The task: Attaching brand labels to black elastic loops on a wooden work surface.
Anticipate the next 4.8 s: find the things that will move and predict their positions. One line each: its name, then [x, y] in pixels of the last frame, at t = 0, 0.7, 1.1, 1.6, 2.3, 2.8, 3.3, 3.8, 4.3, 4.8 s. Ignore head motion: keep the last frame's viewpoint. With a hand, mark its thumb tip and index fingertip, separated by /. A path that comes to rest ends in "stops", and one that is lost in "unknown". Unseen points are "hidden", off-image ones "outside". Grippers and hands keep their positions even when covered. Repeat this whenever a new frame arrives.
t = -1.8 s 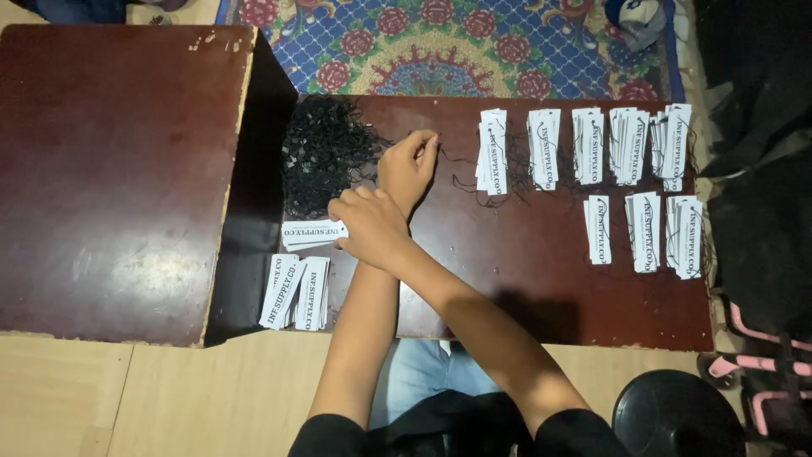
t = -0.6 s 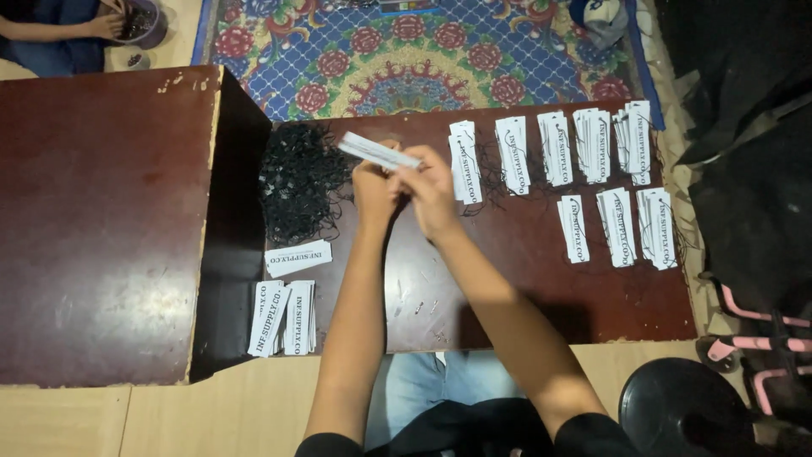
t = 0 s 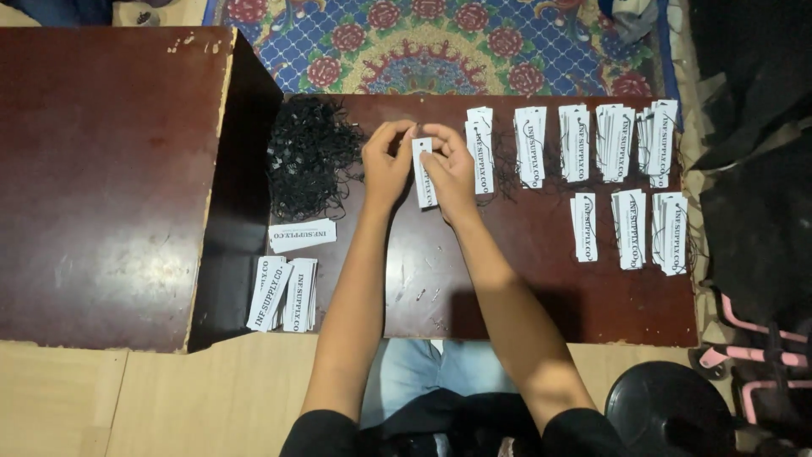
white brand label: [425, 173] [437, 158] [429, 161] [423, 156] [407, 137] [491, 161] [594, 222] [583, 226] [583, 215] [582, 226]
left hand: [413, 128]/[418, 127] [428, 139]/[436, 134] [423, 141]/[435, 137] [417, 129]/[419, 130] [385, 120]/[386, 115] [386, 117]/[397, 119] [389, 118]/[400, 125] [368, 116]/[386, 124] [361, 115]/[382, 124] [297, 124]/[337, 122]
right hand: [424, 153]/[426, 128] [441, 147]/[439, 126] [436, 143]/[437, 131] [428, 153]/[428, 166] [409, 160]/[422, 148] [489, 190]/[502, 181] [587, 243]/[602, 237] [575, 239]/[589, 241] [572, 213]/[592, 203] [394, 211]/[391, 196]

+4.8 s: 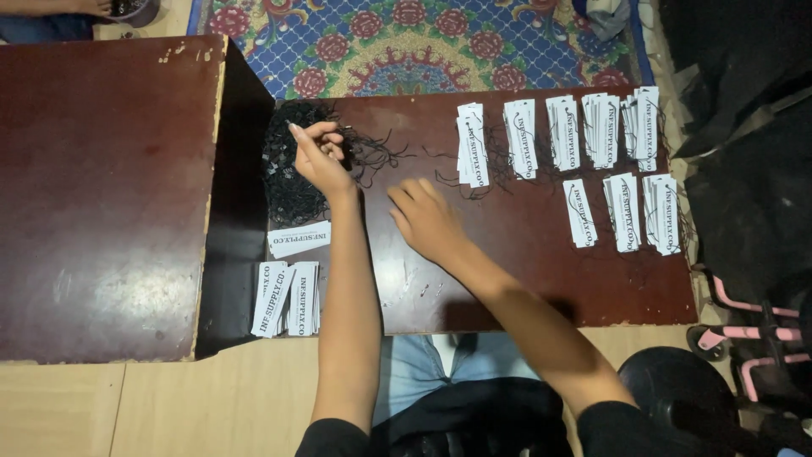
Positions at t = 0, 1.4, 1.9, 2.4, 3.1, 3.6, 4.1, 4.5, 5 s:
black elastic loop: hidden [372, 163] [380, 153] [387, 143] [395, 139] [399, 149] [427, 149] [405, 141] [395, 146]
left hand: [293, 128]/[332, 125] [299, 129]/[343, 127] [350, 117]/[377, 128] [366, 126]/[390, 167] [345, 124]/[368, 132] [356, 119]/[369, 148] [336, 126]/[365, 131] [398, 126]/[413, 158] [389, 130]/[396, 130]
right hand: [394, 209]/[390, 194] [378, 167]/[381, 164] [389, 156]/[392, 152] [396, 146]/[406, 150] [399, 140]/[415, 155] [419, 132]/[429, 138] [457, 128]/[455, 121] [417, 138]/[408, 132] [407, 150]/[395, 150]

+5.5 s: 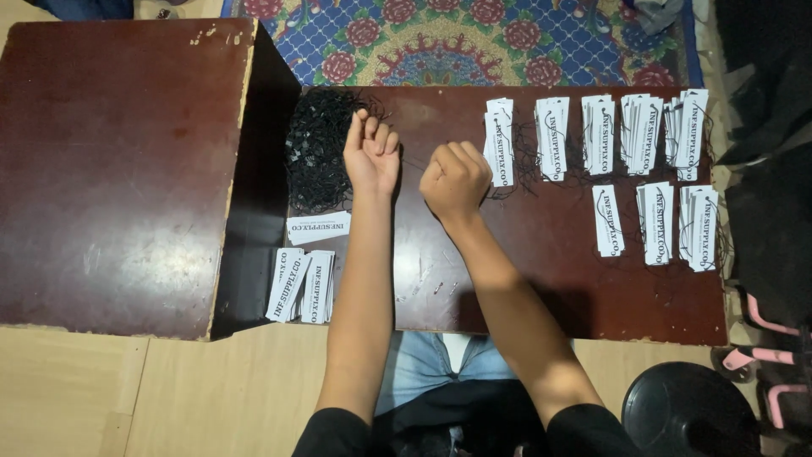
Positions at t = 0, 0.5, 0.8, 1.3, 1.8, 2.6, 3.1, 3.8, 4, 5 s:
white brand label: [318, 227] [318, 227] [317, 229] [315, 228] [316, 228] [313, 226] [316, 225] [314, 211] [317, 195] [429, 148]
black elastic loop: [407, 159] [441, 141] [440, 140] [440, 140] [442, 141] [442, 142] [442, 140] [443, 140] [443, 140] hidden
left hand: [357, 113]/[366, 113] [437, 131]/[438, 134] [431, 126]/[436, 128] [430, 129]/[436, 133] [436, 132]/[437, 135] [437, 131]/[438, 136] [437, 130]/[437, 135] [438, 131]/[439, 136] [437, 129]/[438, 135] [442, 127]/[443, 128]
right hand: [450, 164]/[440, 179] [330, 217]/[329, 212] [341, 242]/[334, 216] [345, 232]/[333, 214] [342, 230]/[338, 218] [334, 205]/[325, 210] [346, 224]/[337, 216] [339, 202]/[342, 206] [342, 192]/[345, 197] [441, 138]/[445, 123]

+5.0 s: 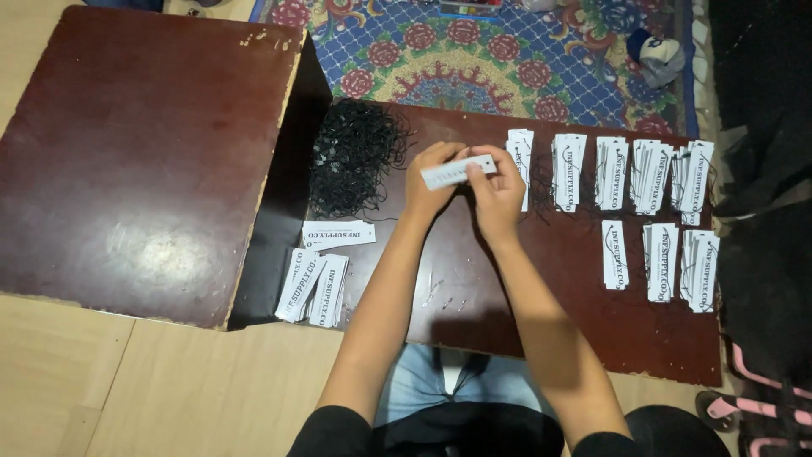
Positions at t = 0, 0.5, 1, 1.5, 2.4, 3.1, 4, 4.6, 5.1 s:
white brand label: [458, 171] [476, 181] [476, 180] [478, 174] [476, 174] [480, 179] [455, 159] [470, 159] [602, 225]
left hand: [469, 153]/[470, 154] [470, 164]/[475, 156] [471, 160]/[478, 152] [473, 163]/[481, 156] [473, 165]/[480, 157] [472, 170]/[485, 168] [427, 139]/[431, 134] [444, 137]/[448, 133] [446, 141]/[453, 141]
right hand: [470, 163]/[476, 149] [475, 168]/[488, 148] [479, 168]/[487, 148] [482, 170]/[486, 149] [481, 169]/[478, 155] [486, 166]/[485, 169] [473, 202]/[468, 211] [472, 180]/[488, 178] [594, 251]/[610, 251]

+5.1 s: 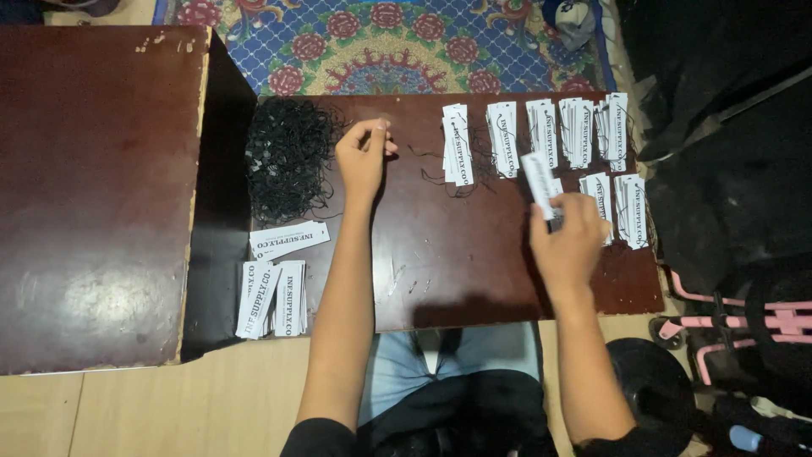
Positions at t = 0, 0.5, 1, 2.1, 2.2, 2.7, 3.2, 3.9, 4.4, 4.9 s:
white brand label: [542, 184] [559, 209] stops
black elastic loop: hidden hidden hidden [390, 139] [393, 138] [370, 138] [371, 161] [377, 120] stops
left hand: [382, 125]/[388, 123] [376, 125]/[383, 125] [321, 119]/[332, 118] [388, 129]/[393, 145] [392, 129]/[396, 134] [348, 120]/[357, 119] [347, 111]/[350, 107] [370, 109]/[372, 107] stops
right hand: [538, 209]/[552, 207] [556, 229]/[569, 229] [441, 204]/[446, 198] [394, 147]/[397, 153] [395, 151]/[397, 156] [378, 170]/[385, 175] [388, 175]/[384, 173] [346, 190]/[345, 184] [296, 236]/[293, 241] [297, 235]/[292, 237]

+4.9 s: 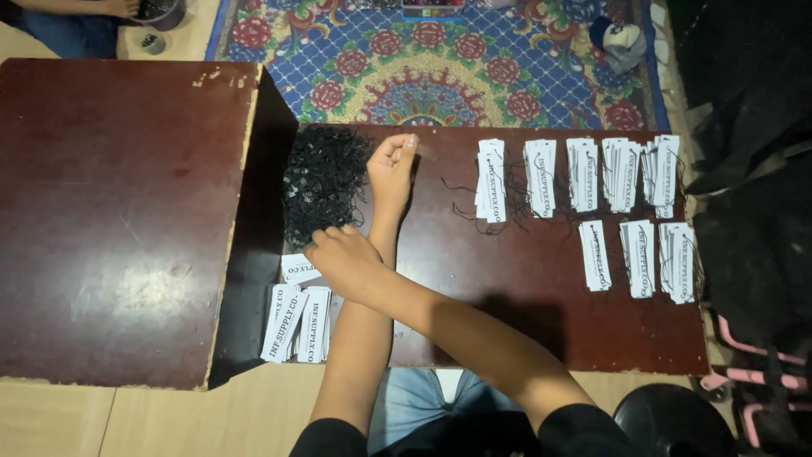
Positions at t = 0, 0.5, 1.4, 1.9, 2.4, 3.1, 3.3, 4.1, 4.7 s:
white brand label: [307, 267] [310, 267] [453, 179] [490, 156] [485, 159] [476, 171] [472, 178] [438, 174] [440, 180]
left hand: [412, 139]/[416, 139] [411, 141]/[414, 143] [432, 150]/[436, 149] [453, 163]/[453, 157] [455, 165]/[458, 159] [446, 163]/[449, 167] [449, 172]/[449, 176] [405, 151]/[411, 165] [425, 165]/[419, 174]
right hand: [329, 260]/[324, 262] [327, 256]/[315, 252] [461, 186]/[465, 157] [487, 168]/[491, 144] [480, 170]/[489, 148] [460, 175]/[463, 172] [452, 177]/[458, 180] [458, 200]/[459, 206] [448, 201]/[455, 190]

